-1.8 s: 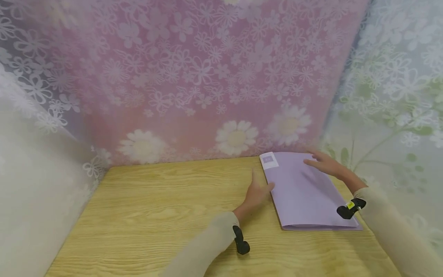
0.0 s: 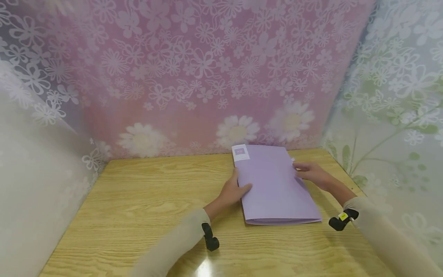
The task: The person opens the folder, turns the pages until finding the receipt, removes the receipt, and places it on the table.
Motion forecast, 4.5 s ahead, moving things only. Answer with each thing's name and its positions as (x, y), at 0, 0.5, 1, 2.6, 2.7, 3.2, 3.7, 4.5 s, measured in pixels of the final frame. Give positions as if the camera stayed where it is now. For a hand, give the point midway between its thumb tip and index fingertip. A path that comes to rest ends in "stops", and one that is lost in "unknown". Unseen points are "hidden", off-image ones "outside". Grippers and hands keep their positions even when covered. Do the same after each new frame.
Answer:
lilac folder: (273, 183) (257, 184) (254, 186) (256, 180) (255, 179) (251, 188) (229, 189) (220, 191)
left hand: (247, 174) (231, 177) (231, 180) (277, 196) (276, 190) (245, 165) (179, 172) (162, 205)
right hand: (298, 169) (284, 170) (282, 178) (288, 192) stops

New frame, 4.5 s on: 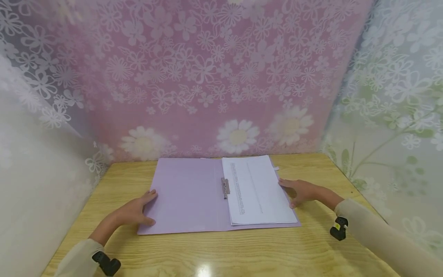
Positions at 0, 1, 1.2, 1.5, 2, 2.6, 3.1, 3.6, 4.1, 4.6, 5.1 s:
white title sheet: (257, 189) (257, 189) (257, 189) (257, 189) (257, 189) (256, 188) (256, 185) (252, 183) (222, 182) (208, 187) (208, 192)
left hand: (162, 208) (169, 203) (186, 198) (216, 198) (237, 207) (237, 208) (237, 208) (237, 206) (213, 169) (196, 179) (193, 190)
right hand: (287, 193) (286, 187) (281, 177) (275, 165) (271, 163) (270, 161) (270, 158) (263, 173) (242, 187) (232, 196) (230, 199)

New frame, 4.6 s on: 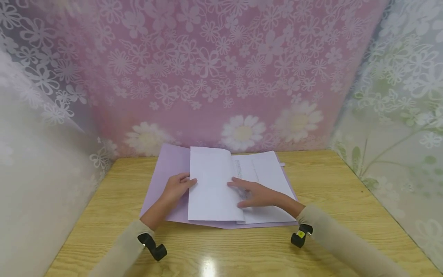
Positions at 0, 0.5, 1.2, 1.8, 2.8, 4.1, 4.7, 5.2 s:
white title sheet: (263, 186) (263, 186) (263, 186) (263, 186) (264, 186) (264, 183) (257, 182) (236, 180)
left hand: (200, 177) (197, 187) unknown
right hand: (237, 194) (234, 198) (235, 193) (272, 148) (274, 155) (277, 162) (269, 177) (255, 188)

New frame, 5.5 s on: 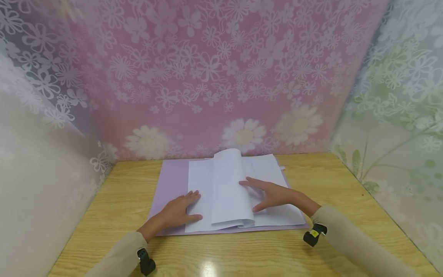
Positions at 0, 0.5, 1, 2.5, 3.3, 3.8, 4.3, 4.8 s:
white title sheet: (230, 189) (217, 191) (214, 192) stops
right hand: (251, 196) (243, 200) (237, 203) (266, 160) (273, 159) (273, 160) (274, 158) (279, 157)

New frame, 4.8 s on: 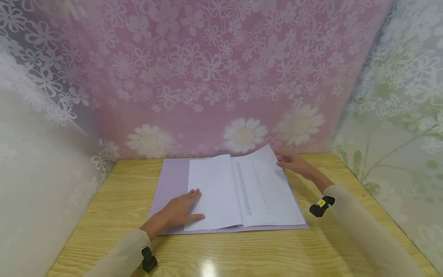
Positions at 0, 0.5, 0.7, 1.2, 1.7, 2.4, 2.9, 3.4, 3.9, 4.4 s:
white title sheet: (265, 187) (265, 187) (261, 188) (250, 186) (237, 191) (226, 194) (225, 194) (223, 192) (215, 191) (213, 192)
right hand: (279, 157) (283, 171) (279, 178) (262, 189) (250, 194) (242, 199) (242, 194) (244, 197) (237, 203) (235, 207)

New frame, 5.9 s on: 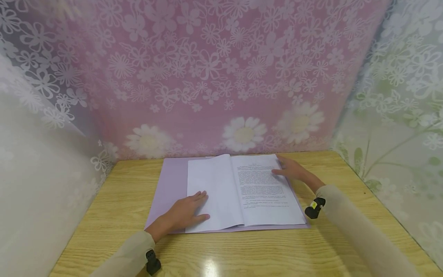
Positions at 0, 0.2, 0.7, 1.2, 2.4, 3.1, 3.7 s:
white sheet with paragraphs of text: (265, 189) (265, 189) (266, 189) (266, 186) (257, 189) (238, 181) (215, 191)
right hand: (278, 162) (277, 163) (279, 161) (281, 159) (273, 182) (258, 188) (242, 197)

